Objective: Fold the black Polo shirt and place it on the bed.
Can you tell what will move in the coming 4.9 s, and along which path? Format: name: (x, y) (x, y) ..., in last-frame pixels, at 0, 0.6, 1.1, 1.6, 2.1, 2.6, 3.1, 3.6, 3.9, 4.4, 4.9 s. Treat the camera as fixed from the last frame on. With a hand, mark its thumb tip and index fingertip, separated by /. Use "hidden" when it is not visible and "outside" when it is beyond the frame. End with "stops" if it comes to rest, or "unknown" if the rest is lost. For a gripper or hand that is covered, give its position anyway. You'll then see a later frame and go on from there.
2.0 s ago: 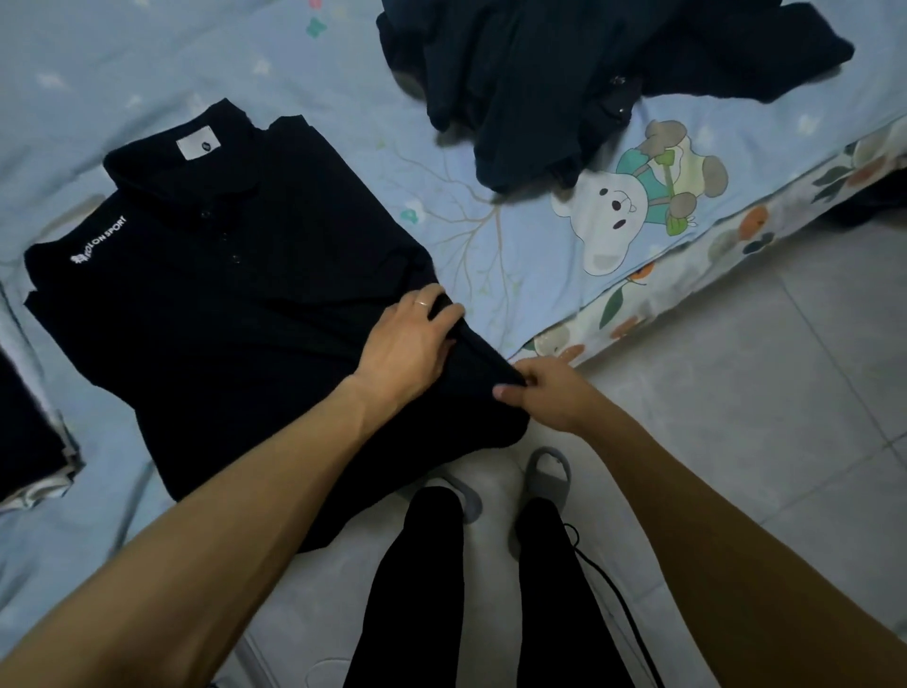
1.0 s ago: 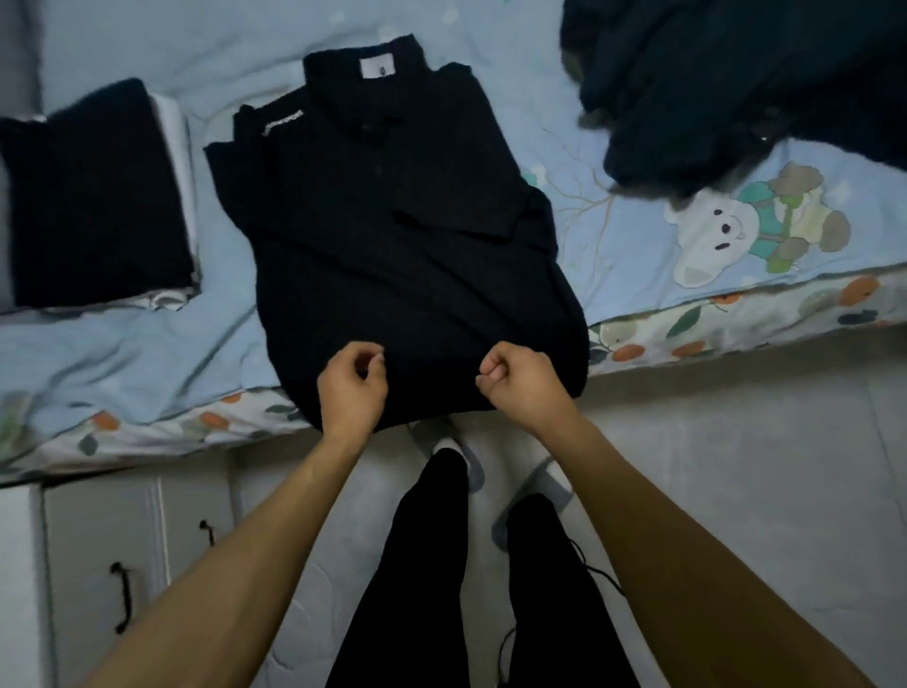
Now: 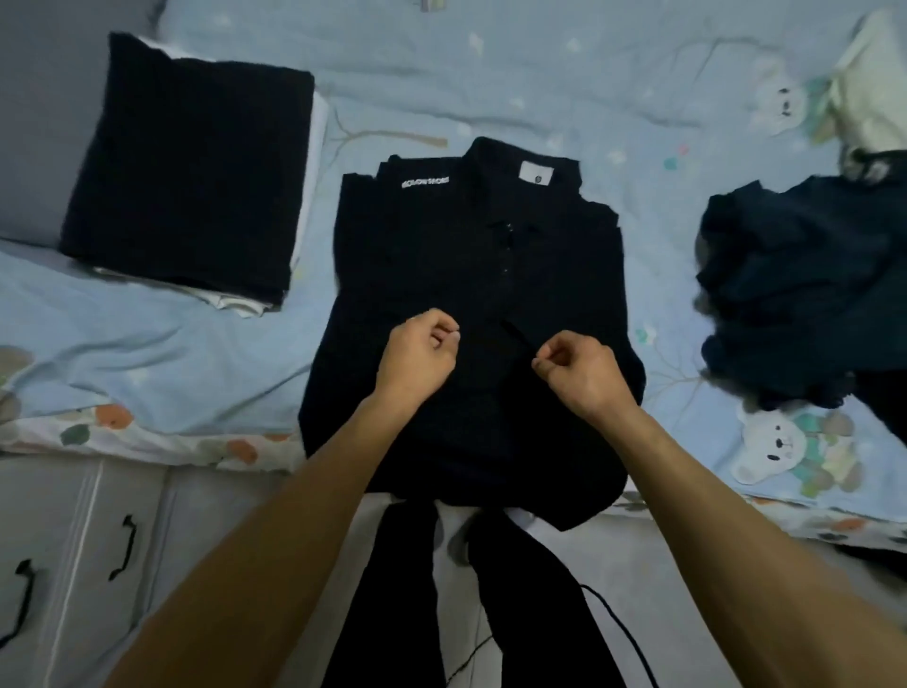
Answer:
black polo shirt: (482, 333) (501, 328) (525, 313) (519, 317) (520, 342) (517, 318) (528, 329) (497, 309) (490, 306) (478, 332) (473, 330)
left hand: (455, 331)/(458, 330) (560, 229)/(555, 204) (565, 184)/(554, 195) (574, 265)/(548, 268) (555, 275)/(538, 276) (586, 324)/(574, 318) (446, 290)/(455, 294) (362, 232)/(386, 247) (319, 243)/(324, 234) (359, 333)/(394, 291) (326, 318)/(345, 293)
right hand: (538, 358)/(540, 363) (613, 255)/(586, 219) (621, 225)/(637, 225) (626, 262)/(629, 233) (616, 336)/(638, 344) (643, 379)/(653, 379) (562, 341)/(564, 340) (410, 281)/(406, 283) (400, 285)/(408, 287) (448, 228)/(434, 256) (402, 193)/(422, 200)

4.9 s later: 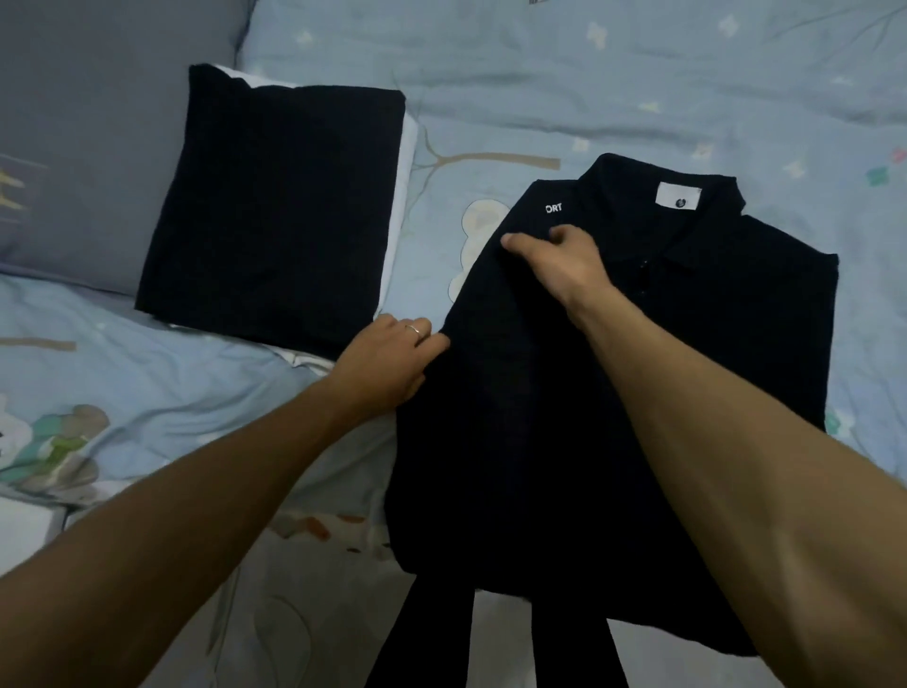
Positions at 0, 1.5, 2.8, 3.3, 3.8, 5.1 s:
black polo shirt: (588, 404) (618, 387) (606, 433) (594, 431) (570, 469) (735, 661)
left hand: (405, 377)/(428, 348) (420, 370)/(424, 358) (383, 562)/(379, 570) (383, 612)/(389, 602) (325, 646)/(322, 635) outside/(328, 655)
right hand: (505, 233)/(527, 238) (507, 333)/(522, 359) (479, 565)/(490, 579) (463, 620)/(467, 634) (436, 647)/(429, 646) outside

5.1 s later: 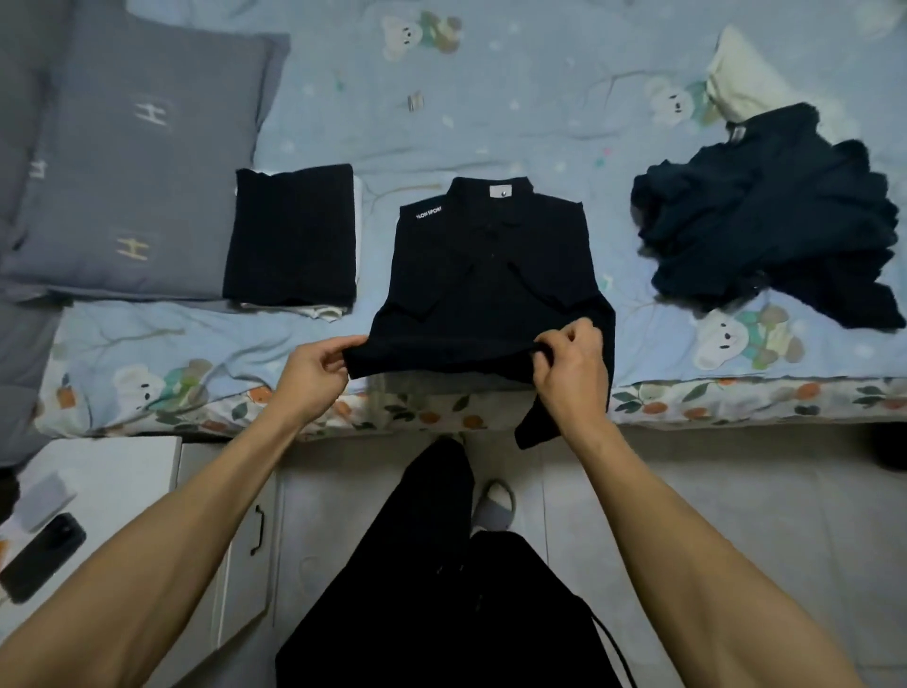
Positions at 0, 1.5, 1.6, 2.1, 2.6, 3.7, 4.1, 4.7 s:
black polo shirt: (489, 298) (476, 250) (481, 253) (500, 260) (497, 244) (497, 250) (494, 230) (476, 301)
left hand: (340, 379)/(362, 342) (441, 206)/(416, 188) (467, 220)/(449, 199) (504, 234)/(494, 211) (550, 251)/(529, 229) (429, 325)/(430, 290) (398, 265)/(413, 256) (381, 242)/(397, 249)
right hand: (541, 355)/(543, 346) (495, 225)/(499, 209) (507, 253)/(510, 232) (586, 204)/(583, 209) (583, 268)/(582, 277) (552, 316)/(551, 284) (588, 264)/(577, 267) (593, 253)/(590, 252)

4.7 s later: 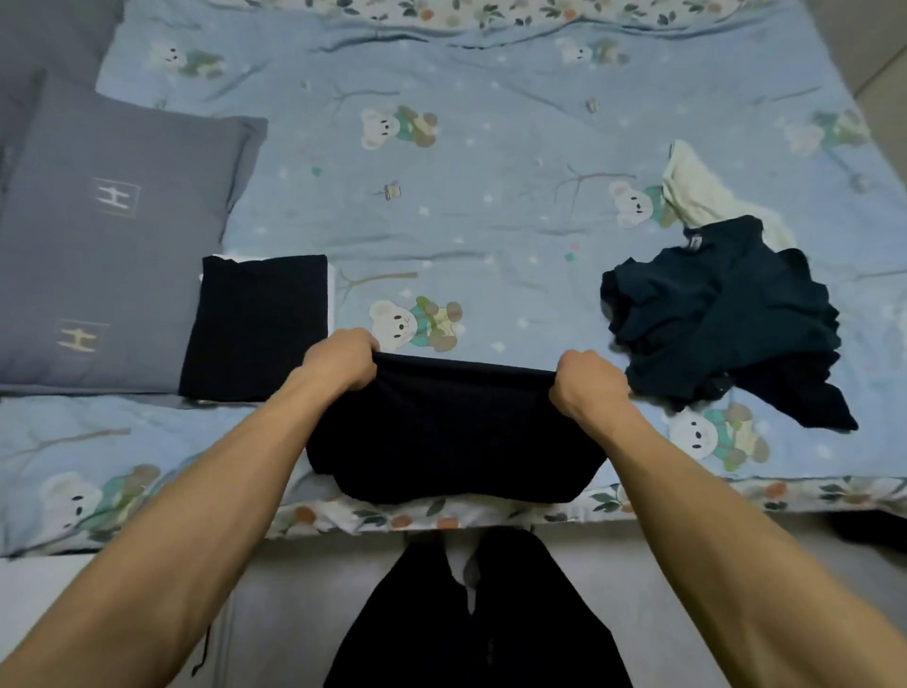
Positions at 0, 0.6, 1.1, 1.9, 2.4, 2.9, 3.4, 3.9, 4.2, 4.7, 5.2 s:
black polo shirt: (456, 426) (461, 392) (478, 375) (487, 370) (420, 368) (403, 370) (408, 372) (410, 383) stops
left hand: (358, 364)/(375, 369) (456, 344)/(456, 329) (483, 306)/(487, 293) (507, 310)/(516, 307) (368, 329)/(377, 325) (366, 381)/(354, 392) (377, 416)/(365, 417) (351, 442)/(350, 441) (383, 447)/(366, 444) (358, 462)/(359, 454) (341, 453)/(373, 434)
right hand: (572, 381)/(569, 375) (534, 346)/(540, 329) (559, 301)/(570, 308) (529, 380)/(526, 376) (385, 393)/(398, 394) (392, 399)/(391, 403) (438, 416)/(450, 404) (461, 429)/(467, 447) (458, 442)/(463, 455) (477, 473)/(480, 480) (486, 454)/(452, 432)

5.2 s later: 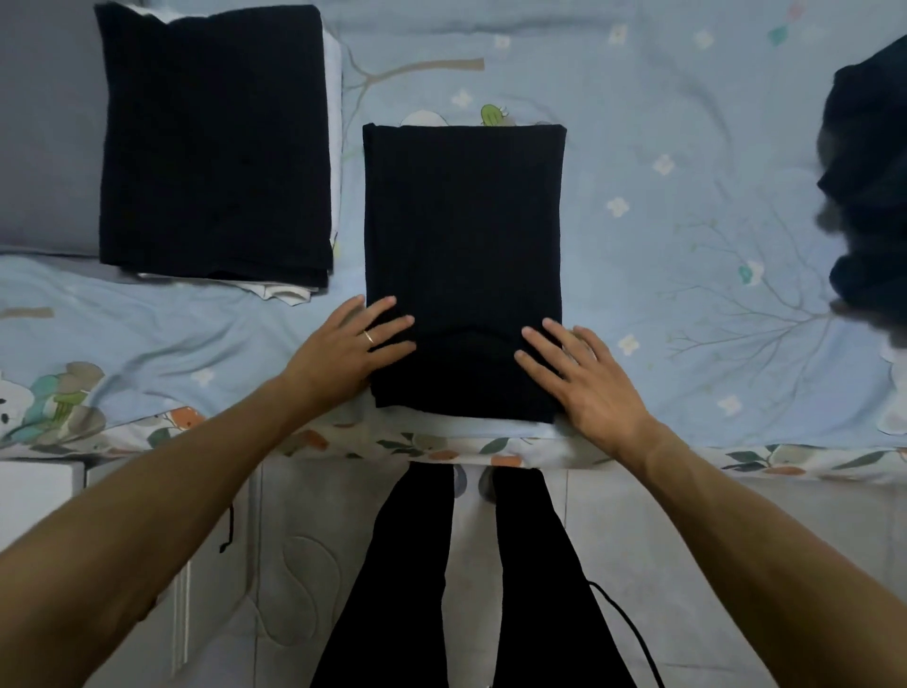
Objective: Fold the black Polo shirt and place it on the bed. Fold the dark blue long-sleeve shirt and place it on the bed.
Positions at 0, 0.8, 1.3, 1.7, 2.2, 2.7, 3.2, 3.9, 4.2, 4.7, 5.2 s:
black polo shirt: (463, 270) (463, 183) (469, 205) (467, 209) (468, 219) (476, 209) (361, 186) (257, 179) (267, 184) (273, 178) (232, 156)
left hand: (357, 363)/(404, 340) (367, 132)/(387, 138) (444, 174)/(462, 147) (349, 126)/(351, 92) (453, 167)/(434, 121) (450, 220)/(444, 216) (260, 147)/(271, 99) (132, 191)/(105, 161) (207, 228)/(178, 73) (210, 207)/(201, 97) (615, 143)/(661, 103)
right hand: (578, 386)/(526, 347) (564, 148)/(560, 183) (477, 170)/(482, 135) (477, 175)/(488, 135) (506, 186)/(545, 190) (506, 194)/(505, 201) (370, 152)/(379, 123) (238, 164)/(265, 154) (240, 195)/(205, 45) (280, 157)/(264, 69) (868, 263)/(879, 218)

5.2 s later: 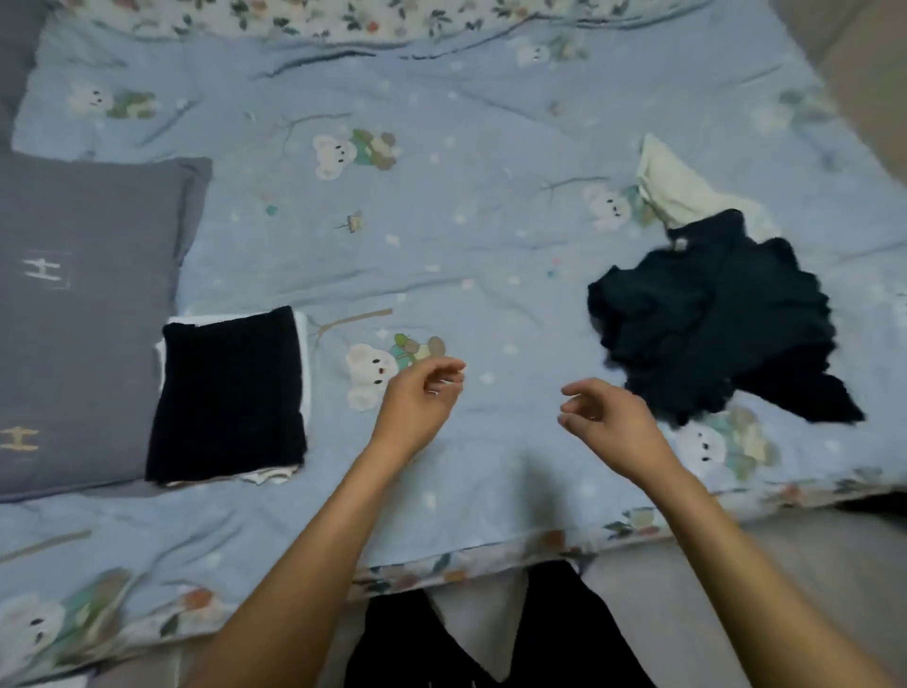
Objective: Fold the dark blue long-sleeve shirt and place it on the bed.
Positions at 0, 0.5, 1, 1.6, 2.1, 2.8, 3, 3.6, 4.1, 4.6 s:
dark blue shirt: (709, 312) (709, 312) (733, 320) (626, 385) (438, 489) (495, 552) (495, 552) (462, 508) (535, 565) (636, 512)
left hand: (450, 389)/(463, 374) (731, 385)/(719, 376) (757, 357)/(761, 366) (616, 405)/(621, 390) (421, 439)/(444, 437) (437, 504)/(442, 511) (410, 511)/(425, 514) (444, 505)/(448, 498) (447, 379)/(462, 375) (424, 314)/(407, 369)
right hand: (561, 422)/(561, 402) (872, 431)/(853, 418) (828, 417)/(817, 403) (640, 434)/(668, 449) (518, 399)/(508, 409) (584, 469)/(562, 463) (575, 477)/(562, 471) (542, 498)/(537, 501) (492, 466)/(489, 419) (593, 304)/(582, 316)

